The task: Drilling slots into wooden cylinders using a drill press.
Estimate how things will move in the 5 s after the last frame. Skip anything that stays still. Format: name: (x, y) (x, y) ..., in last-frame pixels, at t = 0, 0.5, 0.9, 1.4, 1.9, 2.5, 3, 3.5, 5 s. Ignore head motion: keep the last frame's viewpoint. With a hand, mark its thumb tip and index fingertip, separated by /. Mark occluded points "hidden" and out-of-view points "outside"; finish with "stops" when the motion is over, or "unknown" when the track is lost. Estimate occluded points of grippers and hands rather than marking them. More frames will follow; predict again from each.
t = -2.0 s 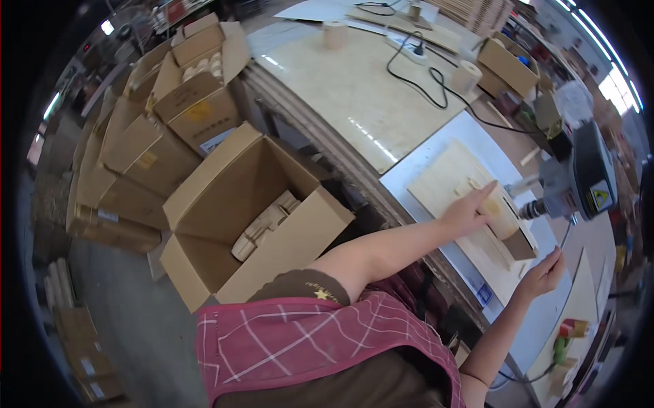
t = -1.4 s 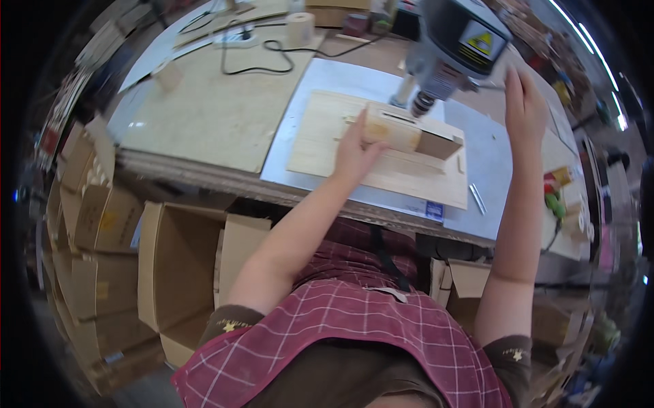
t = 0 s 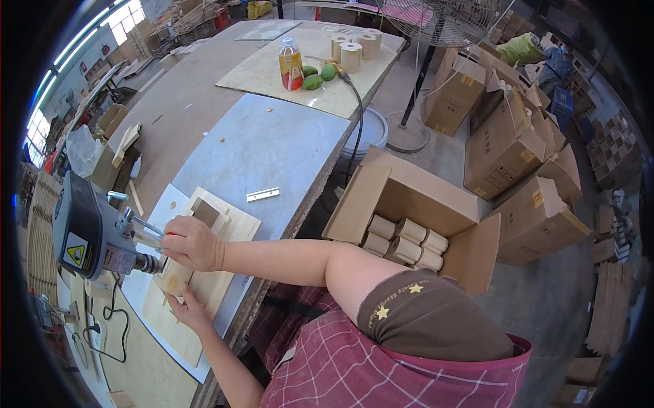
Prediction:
wooden cylinder with grooves: (176, 276) (186, 264) (187, 263) (209, 310) (254, 373) (210, 364) (213, 326) (187, 272) (177, 274)
wooden jig with slotted metal guide: (203, 214) (205, 223) (202, 225) (234, 275) (284, 334) (244, 293) (227, 288) (206, 241) (193, 242)
drill press feed lever with red knob: (149, 226) (103, 214) (85, 234) (85, 234) (85, 234) (85, 234) (85, 234) (85, 234) (103, 173)
left hand: (182, 285)/(163, 282) (191, 282)/(174, 278) (198, 279)/(166, 279) (221, 334)/(180, 315) (262, 397)/(216, 378) (189, 378)/(186, 367) (171, 348)/(183, 328) (176, 287)/(174, 284) (186, 288)/(161, 291)
right hand: (167, 254)/(173, 247) (95, 179)/(95, 166) (191, 217)/(181, 197) (235, 257)/(231, 245) (299, 307)/(292, 294) (261, 265)/(245, 256) (237, 267)/(226, 258) (209, 229)/(204, 218) (105, 136)/(110, 140)

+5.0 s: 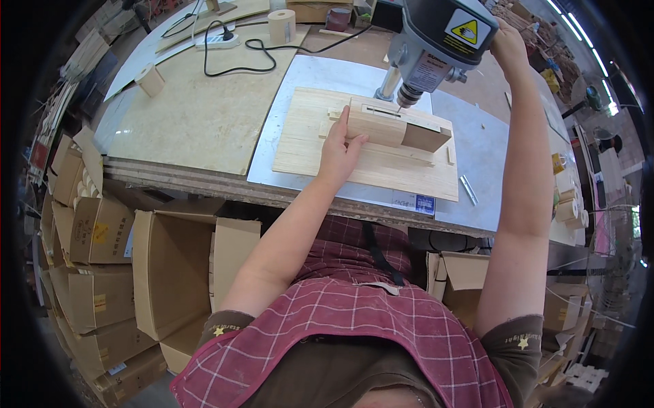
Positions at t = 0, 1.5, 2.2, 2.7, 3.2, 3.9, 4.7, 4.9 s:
wooden cylinder with grooves: (376, 124) (376, 126) (394, 128) (396, 129) (390, 128) (388, 142) (233, 180) (201, 216)
wooden jig with slotted metal guide: (420, 138) (422, 138) (437, 141) (428, 137) (434, 140) (432, 156) (410, 177) (411, 171)
drill press feed lever with red knob: (489, 43) (480, 73) (471, 92) (457, 102) (472, 60) (489, 40) stops
left hand: (365, 138)/(346, 108) (368, 137)/(346, 107) (386, 141)/(364, 110) (388, 141)/(365, 110) (383, 140)/(360, 109) (365, 158)/(359, 110) (221, 170)/(252, 158) (184, 211)/(219, 186)
right hand: (487, 24)/(480, 27) (492, 43)/(492, 53) (471, 108)/(469, 119) (442, 126)/(444, 123) (487, 21)/(488, 33) (440, 152)/(444, 142) (449, 174)/(448, 161) (453, 164)/(452, 152)

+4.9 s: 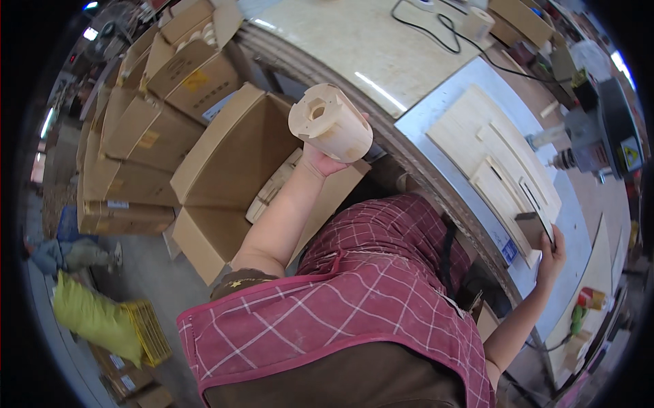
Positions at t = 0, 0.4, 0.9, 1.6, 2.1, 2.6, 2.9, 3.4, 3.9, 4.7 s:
wooden cylinder with grooves: (331, 123) (280, 156) (253, 183) (222, 194) (259, 204) hidden hidden hidden hidden hidden
wooden cylinder with grooves: hidden hidden hidden hidden hidden (420, 348) (420, 348) (419, 341) (477, 365) (479, 276)
wooden jig with slotted metal guide: (521, 217) (531, 223) (537, 227) stops
left hand: (319, 108)/(367, 111) (255, 154)/(268, 154) (239, 189)/(250, 185) (208, 189)/(228, 171) (251, 211)/(259, 212) (290, 140)/(290, 140) (308, 106)/(308, 104) (389, 113)/(389, 106) (503, 248)/(523, 227) (465, 271)/(501, 238)
right hand: (544, 236)/(549, 226) (556, 243)/(561, 235) (568, 252)/(572, 246) (570, 271)/(575, 265) (534, 331)/(539, 330) (466, 370)/(467, 371) (413, 358)/(414, 358) (409, 341)/(413, 344) (462, 367)/(475, 356) (497, 286)/(491, 275)

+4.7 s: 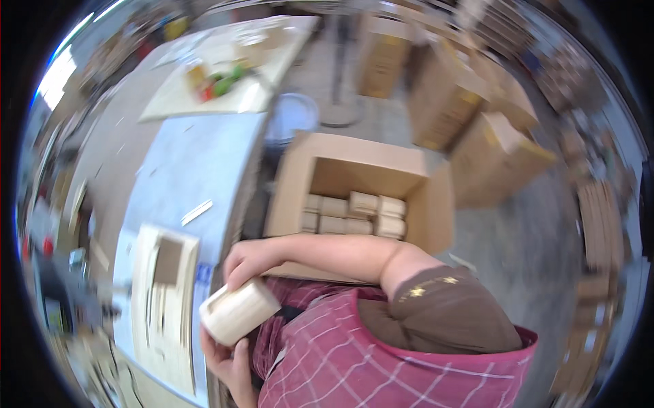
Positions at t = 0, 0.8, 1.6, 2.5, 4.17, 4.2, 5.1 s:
wooden cylinder with grooves: (240, 311) (174, 349) (170, 323) (152, 307) stops
wooden jig with slotted metal guide: (167, 271) (167, 271) (169, 270) (151, 279) stops
drill press feed lever with red knob: (49, 248) (49, 248) (49, 248) (49, 248) (80, 261) (82, 268) (105, 269)
left hand: (244, 339)/(201, 319) (191, 363)/(160, 373) (189, 337)/(151, 341) (168, 315)/(147, 329) stops
right hand: (233, 290)/(233, 288) (161, 236)/(155, 225) (179, 247)/(171, 235) (165, 256)/(150, 241) (62, 240)/(67, 223) (68, 250)/(74, 232) (127, 270)/(128, 270)

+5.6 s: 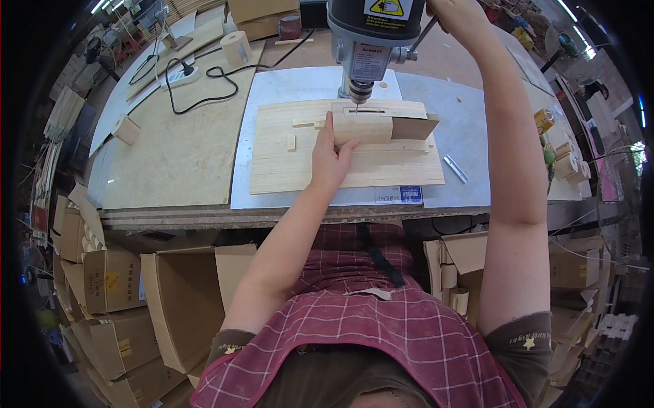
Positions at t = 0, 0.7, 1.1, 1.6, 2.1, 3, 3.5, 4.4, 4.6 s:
wooden cylinder with grooves: (362, 123) (364, 124) (364, 123) (364, 122) (365, 123) (295, 169) (345, 170) (345, 123) (345, 123)
wooden jig with slotted metal guide: (409, 128) (405, 128) (398, 126) (411, 127) (411, 127) (400, 165) (397, 168) (392, 125) (391, 126)
drill press feed lever with red knob: (423, 35) (420, 77) (415, 83) (424, 36) (430, 9) stops
left hand: (355, 142)/(328, 113) (357, 144)/(329, 115) (357, 143)/(329, 113) (357, 142)/(330, 112) (357, 149)/(329, 113) (274, 160)/(267, 153) (299, 145)/(317, 150) (342, 142)/(309, 111) (342, 143)/(312, 114)
right hand: outside/(432, 13) (421, 101)/(421, 106) (408, 112)/(409, 107) outside (422, 82)/(428, 68) (433, 159)/(432, 147) (410, 163)/(410, 151) (397, 127)/(403, 110) (400, 125)/(405, 103)

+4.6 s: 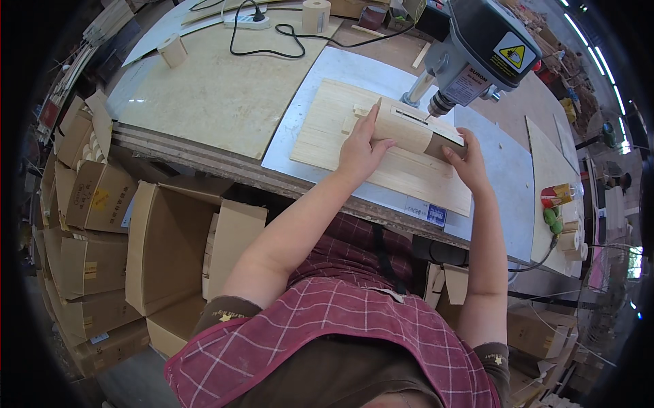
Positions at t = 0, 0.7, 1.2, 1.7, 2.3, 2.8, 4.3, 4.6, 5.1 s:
wooden cylinder with grooves: (402, 128) (402, 128) (384, 122) (385, 124) (412, 133) (416, 135) (423, 138) (420, 133) (393, 170)
wooden jig with slotted metal guide: (440, 147) (443, 148) (419, 137) (417, 137) (454, 152) (457, 155) (461, 158) (459, 153) (435, 192)
drill press feed lever with red knob: (534, 67) (518, 90) (514, 120) (491, 123) (522, 90) (518, 110) hidden hidden hidden
left hand: (392, 145)/(373, 107) (387, 141)/(372, 107) (370, 136)/(363, 106) (372, 136)/(364, 105) (396, 146)/(385, 111) (404, 149)/(389, 113) (416, 154)/(402, 112) (406, 150)/(392, 110) (374, 186)/(369, 134)
right hand: (446, 148)/(457, 131) (532, 57)/(529, 63) (484, 125)/(484, 135) (458, 137)/(461, 140) (522, 48)/(519, 58) (516, 106)/(513, 119) (530, 57)/(530, 47) (496, 121)/(494, 116) (451, 191)/(454, 180)

